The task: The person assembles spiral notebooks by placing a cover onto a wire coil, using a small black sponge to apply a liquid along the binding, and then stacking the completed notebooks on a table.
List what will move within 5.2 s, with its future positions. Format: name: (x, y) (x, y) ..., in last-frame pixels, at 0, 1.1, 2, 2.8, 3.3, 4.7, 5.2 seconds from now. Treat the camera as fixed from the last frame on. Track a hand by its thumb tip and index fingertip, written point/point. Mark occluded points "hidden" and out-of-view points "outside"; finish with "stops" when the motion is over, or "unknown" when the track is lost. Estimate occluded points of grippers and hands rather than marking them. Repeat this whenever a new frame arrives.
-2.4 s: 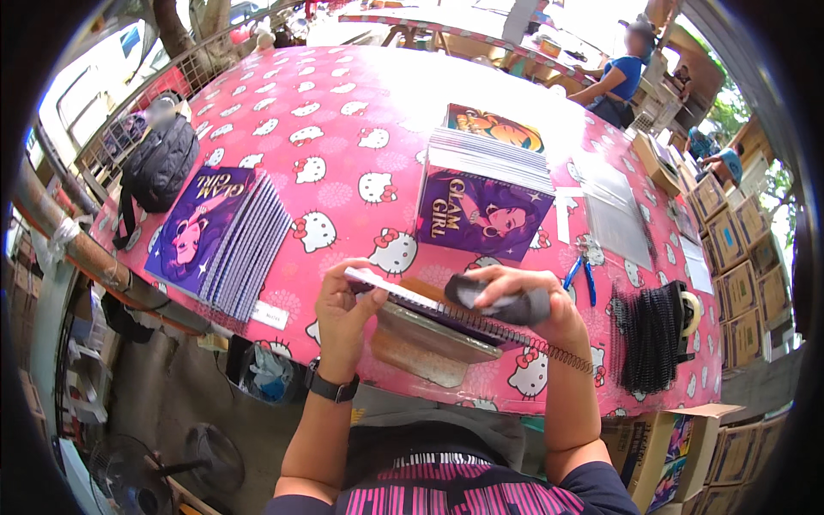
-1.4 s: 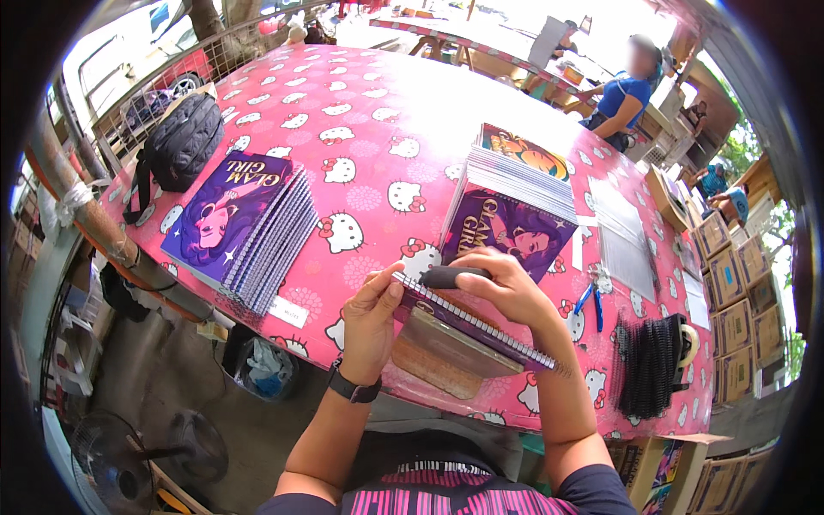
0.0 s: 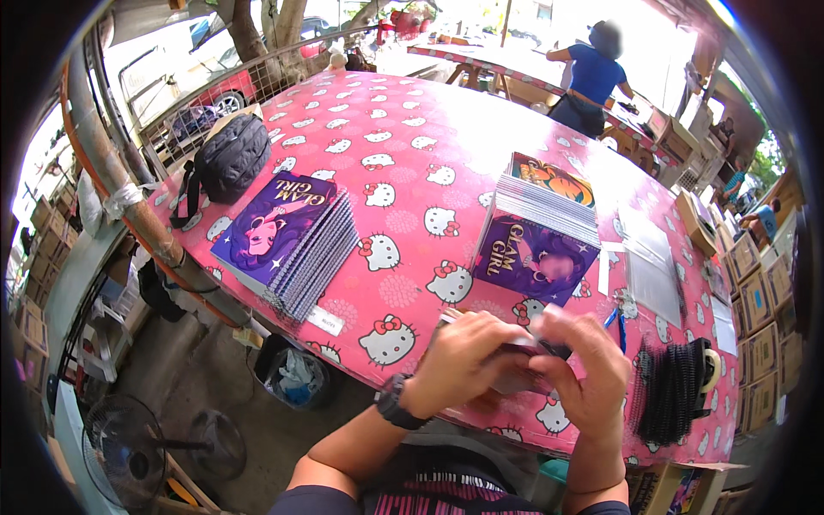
small black sponge: (554, 348) (554, 348) (554, 348) (554, 348) (554, 348) (622, 383) (573, 355)
purple Glam Girl notebook: (511, 359) (280, 222) stops
purple Glam Girl notebook: (532, 260) (519, 252) (471, 324) (476, 334) (481, 331) stops
black spiral coil: hidden hidden (647, 357) (585, 368) (579, 366) (573, 392) (596, 381)
left hand: (512, 344)/(509, 321) (434, 284)/(386, 209) (429, 296)/(423, 284) (548, 374)/(544, 344) (546, 366)/(550, 356) (554, 373)/(555, 360) (553, 368)/(553, 358)
right hand: (538, 357)/(561, 312) (568, 269)/(587, 253) (638, 359)/(642, 356) (579, 378)/(578, 353) (568, 371)/(571, 361) (609, 375)/(625, 368) (582, 377)/(574, 355)

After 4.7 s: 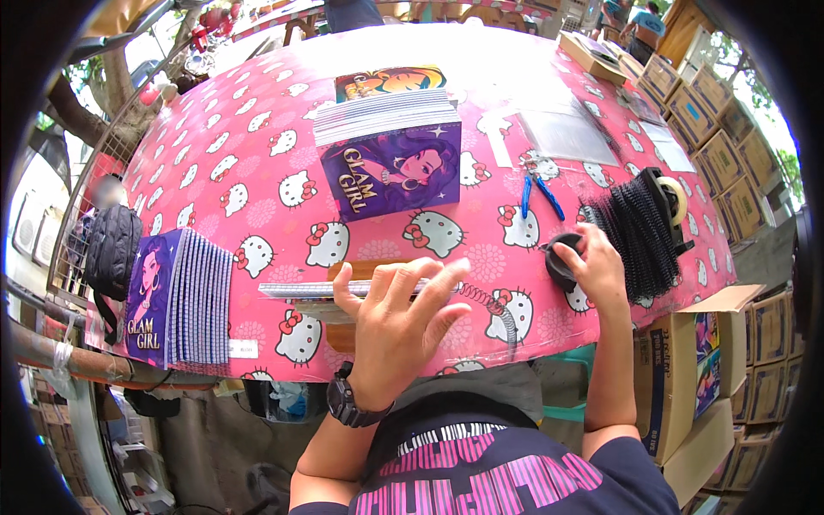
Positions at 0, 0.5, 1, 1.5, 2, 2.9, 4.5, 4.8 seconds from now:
small black sponge: (563, 260) (487, 253) (417, 235) (419, 238) (439, 243) (422, 251) (333, 249) (329, 252)
purple Glam Girl notebook: (360, 294) (356, 292) (358, 290) (356, 291) (356, 291) (374, 289) (382, 283) (386, 282)
black spiral coil: (493, 308) (517, 282) (506, 279) (498, 279) (506, 284) (491, 282) (394, 287) (395, 280)
left hand: (458, 296)/(450, 281) (453, 291)/(447, 280) (451, 286)/(440, 274) (449, 294)/(444, 273) (442, 291)/(437, 274) (394, 296)/(363, 249) (295, 282)/(290, 259) (297, 280)/(292, 258)
right hand: (549, 252)/(566, 235) (521, 265)/(499, 247) (444, 283)/(428, 235) (448, 292)/(425, 253) (456, 296)/(428, 254) (437, 254)/(433, 248) (332, 250)/(326, 253) (334, 247)/(335, 247)

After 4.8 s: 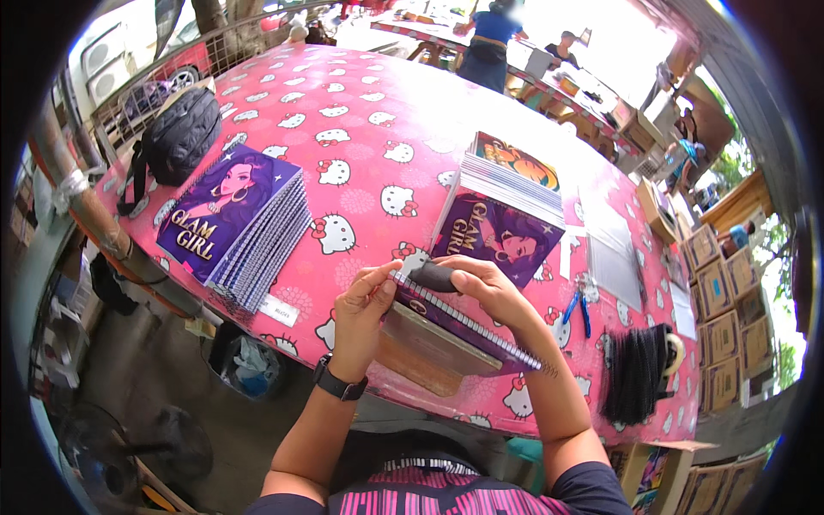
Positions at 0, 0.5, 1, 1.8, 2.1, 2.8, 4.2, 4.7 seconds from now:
small black sponge: (435, 277) (480, 297) stops
purple Glam Girl notebook: (461, 324) (507, 364) (508, 347) (225, 208) stops
purple Glam Girl notebook: (497, 238) (497, 238) (497, 238) (496, 237) (479, 240) (384, 309) (433, 317) (429, 317)
black spiral coil: (476, 327) (533, 351) (528, 334) hidden hidden hidden hidden hidden
black spiral coil: hidden hidden hidden hidden hidden (586, 351) (533, 365) (534, 381)
left hand: (395, 283)/(397, 261) (517, 348)/(523, 334) (492, 326)/(494, 306) (349, 156)/(349, 102) (436, 253)/(429, 203) (351, 293)/(348, 267) (507, 360)/(512, 331) (519, 368)/(512, 353)
right hand: (449, 276)/(433, 274) (526, 363)/(540, 340) (523, 356)/(547, 301) (522, 219)/(527, 207) (538, 257)/(554, 243) (582, 345)/(585, 340) (525, 368)/(524, 355) (481, 315)/(487, 276)

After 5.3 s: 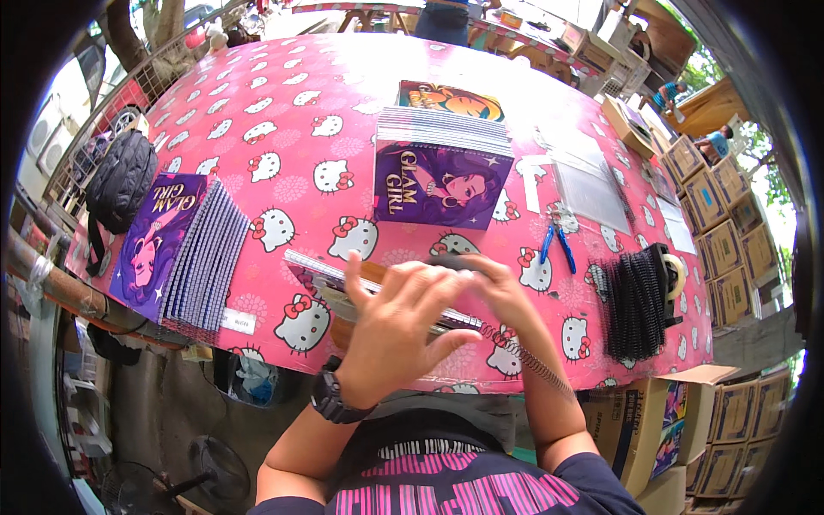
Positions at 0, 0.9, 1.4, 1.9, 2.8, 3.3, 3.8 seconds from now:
small black sponge: (452, 264) (448, 268) (422, 269) (384, 261) (443, 273) stops
purple Glam Girl notebook: (380, 294) (386, 299) (386, 298) (394, 291) (405, 294) (426, 330) (224, 206)
black spiral coil: (518, 350) (495, 324) (463, 319) (426, 305) (423, 298) (436, 320) (211, 136)
left hand: (480, 329)/(468, 280) (416, 319)/(393, 255) (334, 280)/(304, 240) (323, 270)/(312, 239) (345, 272)/(340, 247) (427, 315)/(394, 283) (122, 246)/(124, 241)
right hand: (459, 278)/(447, 262) (451, 277)/(451, 260) (454, 281)/(420, 271) (402, 269)/(384, 262) (409, 262)/(399, 222) (425, 329)/(412, 307) (541, 176)/(561, 127)

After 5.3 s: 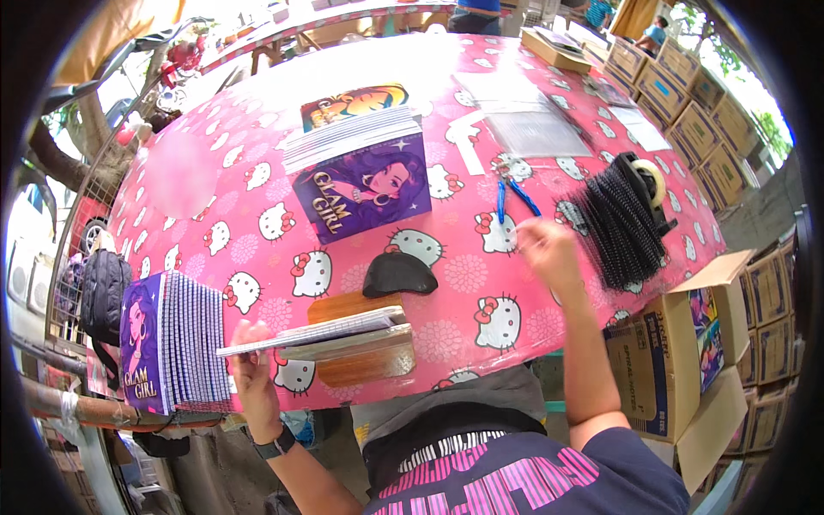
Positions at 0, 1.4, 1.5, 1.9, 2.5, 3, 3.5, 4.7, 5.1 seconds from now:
small black sponge: (399, 274) (399, 274) (399, 274) (399, 274) (399, 274) (399, 274) (421, 274) (395, 300) (384, 275)
purple Glam Girl notebook: (315, 333) (336, 315) (337, 314) (337, 314) (337, 314) (338, 317) (342, 312) (368, 308) (371, 302)
black spiral coil: (547, 227) (451, 301) (437, 328) (448, 307) (448, 310) (455, 316) (461, 341) (434, 328) (449, 312)
left hand: (261, 348)/(246, 324) (410, 322)/(410, 301) (410, 320)/(409, 301) (412, 327)/(407, 320) (416, 326)/(413, 318) (430, 329)/(422, 315) (428, 327)/(420, 326) (373, 327)/(323, 269) (362, 323)/(301, 265)
right hand: (518, 236)/(518, 231) (447, 316)/(433, 306) (444, 325)/(428, 315) (447, 316)/(430, 302) (441, 324)/(428, 303) (443, 296)/(423, 271) (444, 288)/(448, 260) (461, 288)/(406, 296) (385, 287)/(391, 259)

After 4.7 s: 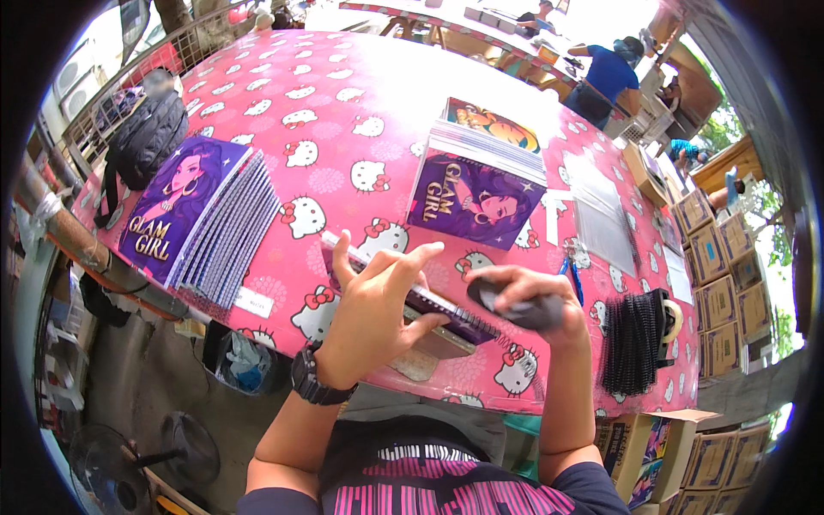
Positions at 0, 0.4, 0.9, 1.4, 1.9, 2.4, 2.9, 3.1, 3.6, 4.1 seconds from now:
small black sponge: (515, 304) (472, 278) (479, 271) (456, 273) (417, 255) (445, 275) stops
purple Glam Girl notebook: (412, 299) (414, 296) (421, 301) (424, 302) (427, 302) (448, 316) (496, 347) (492, 355) (449, 295) (173, 210)
black spiral coil: (505, 342) (505, 336) (506, 339) (481, 326) (458, 312) (458, 307) (515, 335) (516, 341) (542, 317) hidden
left hand: (439, 318)/(439, 245) (428, 310)/(420, 229) (387, 275)/(344, 217) (362, 264)/(354, 228) (362, 261)/(359, 228) (391, 273)/(390, 241) (492, 339)/(481, 326) (493, 342)/(487, 332) (374, 283)/(345, 241) (182, 170)/(160, 154)
right hand: (564, 319)/(501, 305) (469, 289)/(471, 268) (488, 292)/(457, 271) (467, 280)/(434, 268) (426, 262)/(408, 253) (469, 290)/(469, 244) (485, 345)/(503, 312) (495, 353)/(506, 326) (590, 308)/(610, 237) (503, 215)/(515, 207)

